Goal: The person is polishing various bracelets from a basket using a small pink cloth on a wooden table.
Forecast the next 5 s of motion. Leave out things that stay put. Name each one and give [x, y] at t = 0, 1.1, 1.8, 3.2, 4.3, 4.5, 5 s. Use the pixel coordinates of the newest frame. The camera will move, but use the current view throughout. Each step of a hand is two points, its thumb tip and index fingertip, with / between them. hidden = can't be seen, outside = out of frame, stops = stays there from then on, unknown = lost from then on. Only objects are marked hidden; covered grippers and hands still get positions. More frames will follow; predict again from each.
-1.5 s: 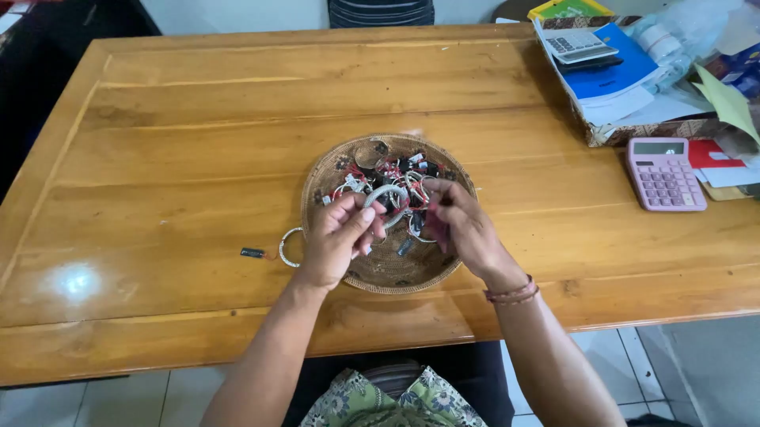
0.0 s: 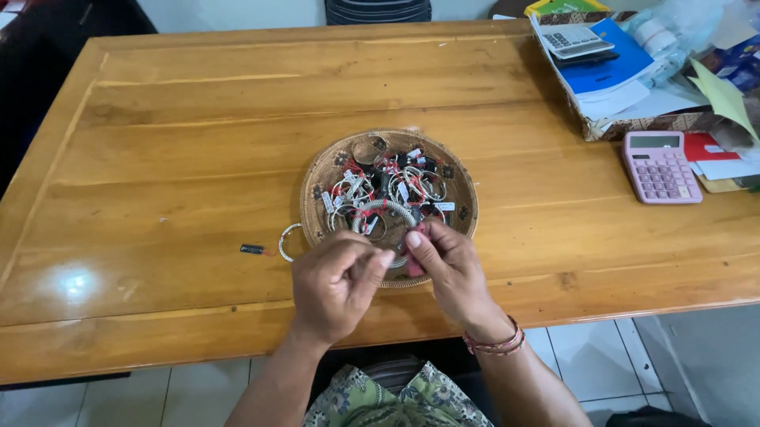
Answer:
thick woven silver cuff bracelet: [385, 230] [396, 259] [394, 268] [393, 273] [380, 257] [382, 255] [388, 258]
small pink polishing cloth: [417, 257] [416, 256] [411, 263] [407, 258] [421, 253] [410, 279] [400, 281]
left hand: [387, 252]/[381, 261] [388, 248]/[407, 267] [389, 245]/[397, 265] [389, 264]/[391, 287] [386, 246]/[391, 241] [385, 248]/[390, 247] [370, 250]/[377, 282]
right hand: [410, 234]/[406, 255] [418, 240]/[397, 278] [419, 246]/[403, 262] [400, 250]/[403, 293] [421, 249]/[419, 224] [411, 266]/[408, 260] [406, 249]/[402, 241]

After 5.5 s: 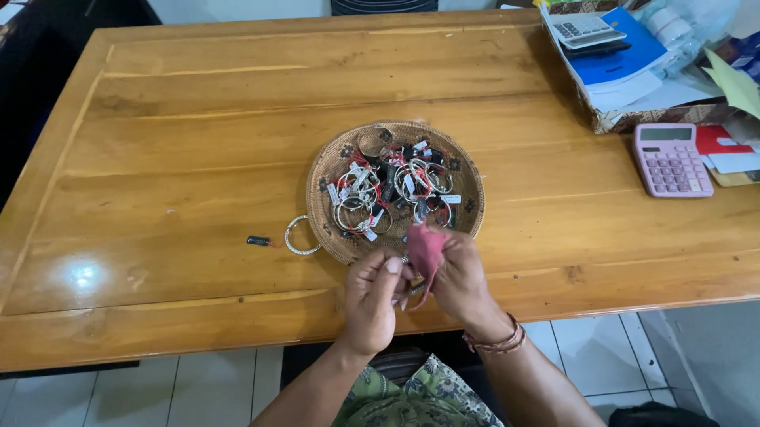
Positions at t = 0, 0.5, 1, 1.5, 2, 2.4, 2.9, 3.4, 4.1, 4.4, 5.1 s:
thick woven silver cuff bracelet: [404, 275] [394, 265] [406, 278] [414, 294] [407, 285] [399, 279] [412, 288] [405, 295] [391, 288] [389, 283] [399, 291]
small pink polishing cloth: [425, 254] [420, 270] [413, 269] [411, 269] [408, 261] [442, 236] [423, 273] [414, 264] [403, 245] [434, 237] [407, 268]
left hand: [397, 263]/[408, 282] [375, 241]/[387, 265] [384, 248]/[394, 274] [398, 251]/[407, 282] [391, 250]/[399, 277] [380, 247]/[391, 273] [393, 245]/[404, 274] [393, 249]/[398, 276] [387, 237]/[386, 263] [380, 240]/[380, 266] [388, 240]/[400, 255]
right hand: [416, 238]/[424, 273] [419, 252]/[421, 241] [408, 262]/[409, 245] [417, 271]/[431, 264] [404, 262]/[409, 266] [436, 216]/[437, 226] [411, 255]/[428, 259] [420, 261]/[428, 275] [406, 232]/[410, 259] [427, 247]/[428, 246] [399, 264]/[401, 265]

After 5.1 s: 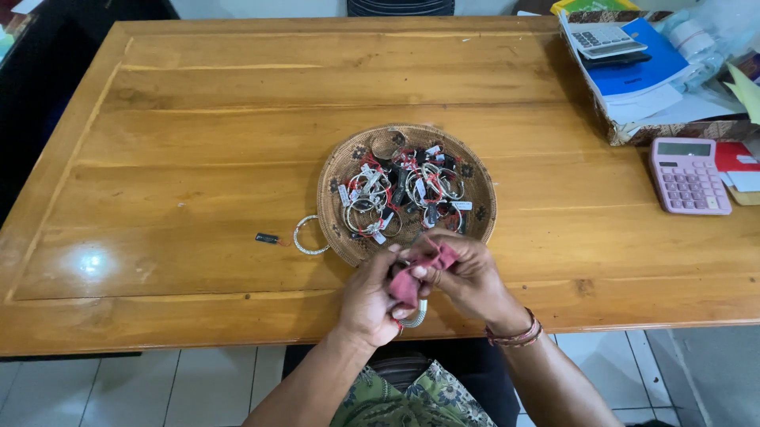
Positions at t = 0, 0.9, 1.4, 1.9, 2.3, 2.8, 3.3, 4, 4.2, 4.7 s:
thick woven silver cuff bracelet: [408, 295] [406, 277] [400, 271] [406, 286] [409, 291] [413, 283] [417, 289] [411, 296] [409, 298] [442, 273]
small pink polishing cloth: [418, 273] [438, 253] [424, 253] [428, 252] [416, 266] [418, 265] [422, 268] [416, 284] [415, 286] [464, 244]
left hand: [400, 243]/[411, 259] [405, 235]/[407, 256] [409, 252]/[406, 254] [393, 233]/[400, 262] [396, 237]/[406, 261] [395, 241]/[406, 260] [403, 258]/[421, 283] [421, 305]/[408, 298] [419, 302]/[405, 301] [412, 273]/[431, 292]
right hand: [411, 268]/[413, 269] [430, 251]/[418, 243] [434, 239]/[425, 235] [430, 243]/[420, 230] [412, 250]/[406, 247] [408, 258]/[406, 246] [424, 249]/[419, 283] [405, 276]/[420, 312] [415, 275]/[414, 305] [466, 223]/[436, 244]

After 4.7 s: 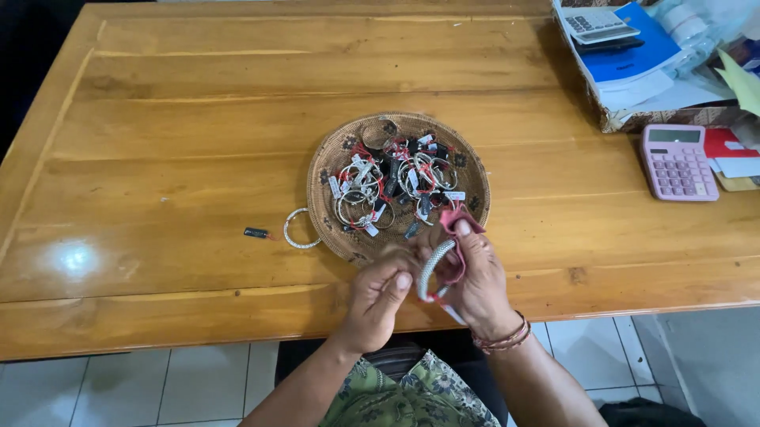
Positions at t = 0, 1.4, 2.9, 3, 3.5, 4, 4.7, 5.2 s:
thick woven silver cuff bracelet: [436, 267] [396, 253] [396, 273] [398, 257] [402, 260] [402, 262] [393, 265] [394, 282]
small pink polishing cloth: [457, 237] [450, 251] [421, 271] [423, 280] [419, 274] [412, 292] [409, 296] [408, 305]
left hand: [405, 268]/[425, 287] [371, 236]/[382, 245] [401, 243]/[409, 263] [390, 237]/[397, 257] [416, 239]/[413, 260] [398, 238]/[389, 262] [393, 230]/[381, 260] [406, 248]/[399, 271]
right hand: [459, 216]/[430, 238] [445, 235]/[424, 225] [415, 241]/[408, 267] [415, 256]/[413, 275] [427, 236]/[419, 271] [414, 282]/[405, 288] [410, 298]/[399, 281] [407, 302]/[418, 321]

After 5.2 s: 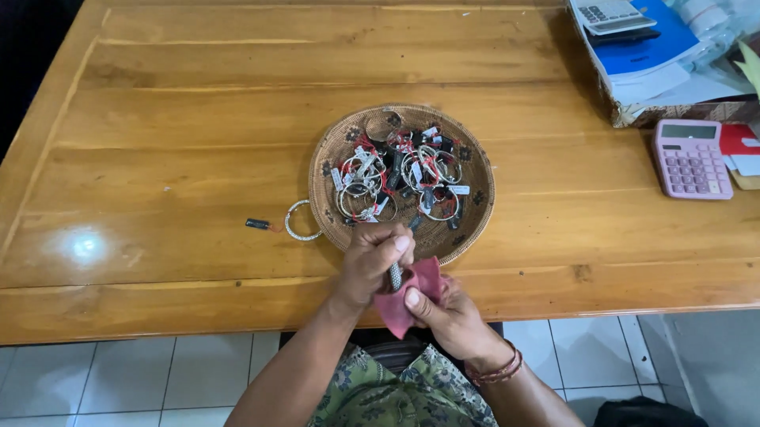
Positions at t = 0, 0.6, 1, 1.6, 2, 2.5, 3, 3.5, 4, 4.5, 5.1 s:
thick woven silver cuff bracelet: [395, 275] [410, 249] [412, 255] [414, 257] [412, 262] [399, 269] [399, 269] [389, 267] [402, 264] [391, 256] [401, 259]
small pink polishing cloth: [408, 299] [438, 262] [436, 268] [448, 267] [445, 271] [423, 285] [449, 253] [383, 304] [404, 298] [408, 262] [407, 251]
left hand: [408, 241]/[400, 265] [406, 228]/[409, 260] [403, 244]/[413, 262] [377, 246]/[405, 261] [400, 252]/[412, 255] [405, 237]/[394, 258] [395, 225]/[389, 248] [400, 223]/[386, 251] [404, 229]/[387, 261] [374, 213]/[368, 251] [394, 226]/[399, 265]
right hand: [408, 296]/[419, 315] [425, 256]/[422, 273] [424, 256]/[420, 259] [426, 257]/[426, 256] [425, 253]/[430, 287] [401, 269]/[407, 302] [444, 238]/[441, 233] [399, 292]/[392, 296] [414, 275]/[411, 259] [400, 279]/[408, 268] [406, 270]/[405, 249]

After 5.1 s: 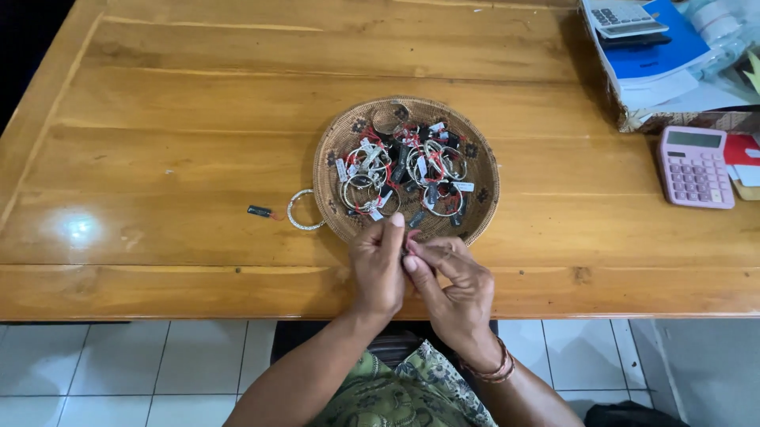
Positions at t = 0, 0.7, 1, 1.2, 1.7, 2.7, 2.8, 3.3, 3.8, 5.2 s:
thick woven silver cuff bracelet: [405, 251] [412, 276] [412, 278] [408, 278] [407, 262] [410, 247] [407, 246] [402, 237] [412, 251] hidden
small pink polishing cloth: [411, 244] [407, 309] [413, 307] [407, 310] [411, 292] [413, 265] [417, 264] [415, 247] [423, 259] [419, 292]
left hand: [399, 219]/[402, 257] [422, 239]/[394, 266] [419, 243]/[386, 266] [417, 238]/[392, 268] [393, 217]/[381, 257] [410, 224]/[421, 264] [397, 221]/[396, 261] [380, 211]/[393, 237] [406, 226]/[407, 268] [419, 251]/[408, 280]
right hand: [409, 263]/[410, 242] [424, 289]/[415, 308] [429, 285]/[410, 301] [419, 293]/[407, 309] [428, 282]/[410, 303] [420, 249]/[418, 250] [428, 252]/[420, 251] [434, 253]/[434, 225] [437, 250]/[429, 236] [429, 278]/[419, 270]

